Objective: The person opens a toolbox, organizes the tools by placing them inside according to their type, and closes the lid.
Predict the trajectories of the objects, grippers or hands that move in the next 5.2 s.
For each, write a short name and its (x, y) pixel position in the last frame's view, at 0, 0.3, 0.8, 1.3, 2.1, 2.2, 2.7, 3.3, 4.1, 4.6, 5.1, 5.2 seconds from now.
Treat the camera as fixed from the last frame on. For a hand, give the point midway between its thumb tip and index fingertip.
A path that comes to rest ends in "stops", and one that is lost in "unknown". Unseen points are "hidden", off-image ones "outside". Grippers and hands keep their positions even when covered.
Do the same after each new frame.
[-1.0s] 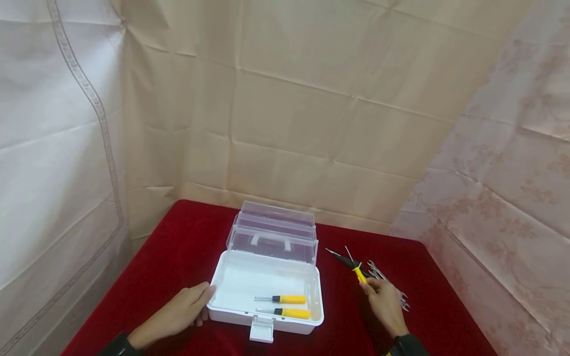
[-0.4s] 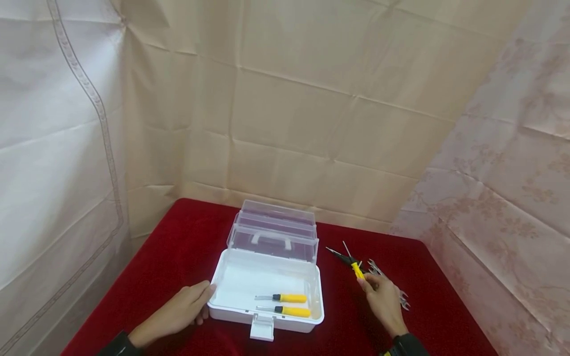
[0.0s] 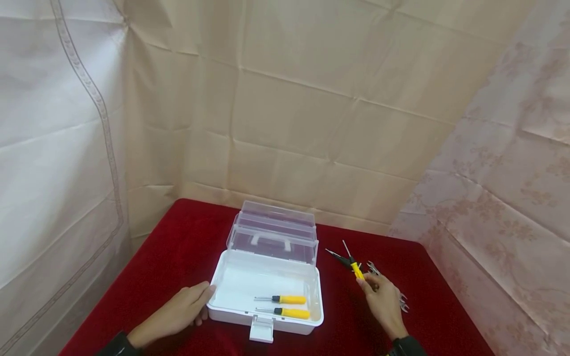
yellow-handled screwdriver: (354, 264) (353, 264) (350, 264) (346, 262) (338, 263) (338, 264) (333, 266) (322, 273) (307, 279) (296, 294) (287, 307) (285, 312)
right hand: (360, 278) (359, 278) (357, 278) (354, 276) (347, 279) (347, 279) (342, 280) (333, 284) (322, 290) (313, 300) (306, 306) (305, 309)

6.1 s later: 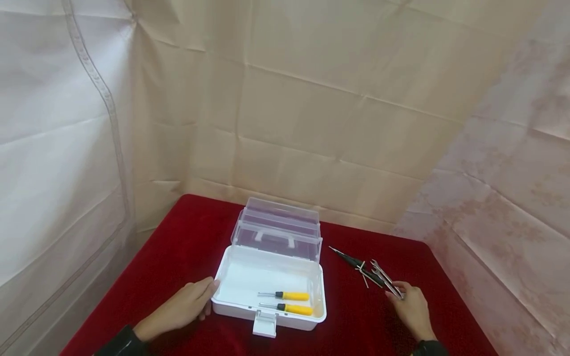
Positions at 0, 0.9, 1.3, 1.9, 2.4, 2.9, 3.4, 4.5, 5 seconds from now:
larger silver wrench: (389, 280) (391, 282) (391, 283) (394, 289) (396, 283) (393, 272) (388, 270) (380, 269) (376, 268)
right hand: (389, 288) (400, 305) (399, 308) (405, 306) (403, 296) (399, 286) (395, 282) (387, 280) (383, 280)

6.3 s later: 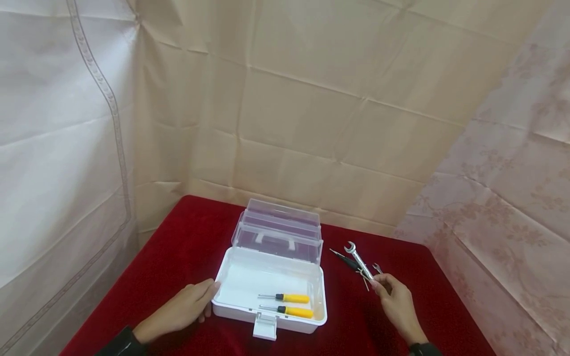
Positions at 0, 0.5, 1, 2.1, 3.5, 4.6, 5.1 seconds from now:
larger silver wrench: (365, 269) (358, 270) (350, 268) (332, 264) (298, 255) (289, 262) (288, 261)
right hand: (373, 280) (365, 279) (358, 279) (341, 271) (309, 260) (308, 261) (391, 274)

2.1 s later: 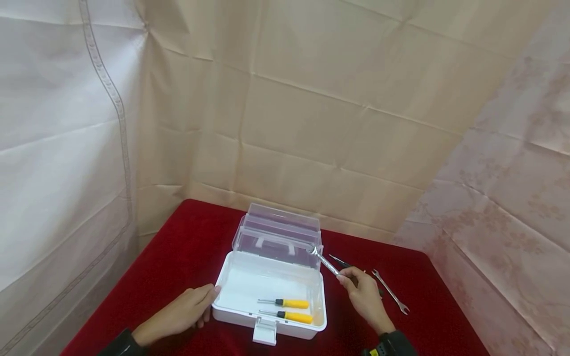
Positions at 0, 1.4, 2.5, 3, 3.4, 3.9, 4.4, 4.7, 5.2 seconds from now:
larger silver wrench: (332, 269) (298, 260) (289, 266) stops
smaller silver wrench: (390, 292) (390, 292) (390, 292) (390, 292) (387, 280) (390, 284) (396, 289) (396, 290) (397, 286)
right hand: (341, 276) (309, 265) (308, 265) (391, 280) (395, 301) (396, 305) (401, 306) (404, 303) (404, 301)

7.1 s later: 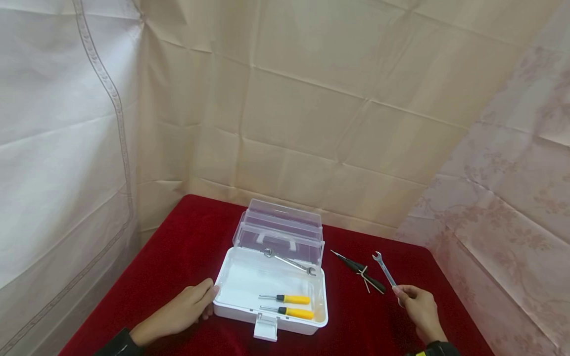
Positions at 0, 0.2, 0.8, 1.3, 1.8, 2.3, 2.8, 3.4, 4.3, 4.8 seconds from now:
smaller silver wrench: (390, 279) (390, 279) (386, 277) (381, 274) (375, 271) (364, 268) (355, 268) (342, 267) (316, 264) (306, 260)
right hand: (395, 287) (394, 286) (390, 284) (385, 282) (379, 279) (370, 277) (361, 277) (348, 274) (323, 271) (313, 268)

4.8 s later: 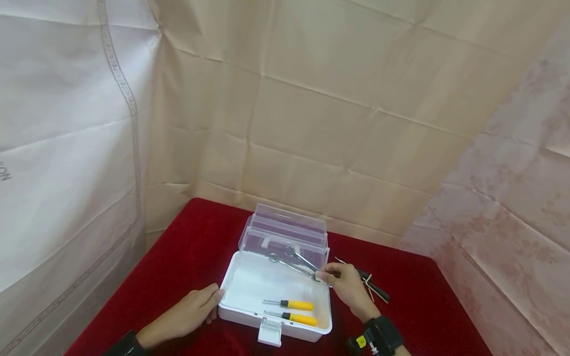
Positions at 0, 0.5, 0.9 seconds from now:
right hand: (318, 273) (307, 268) unknown

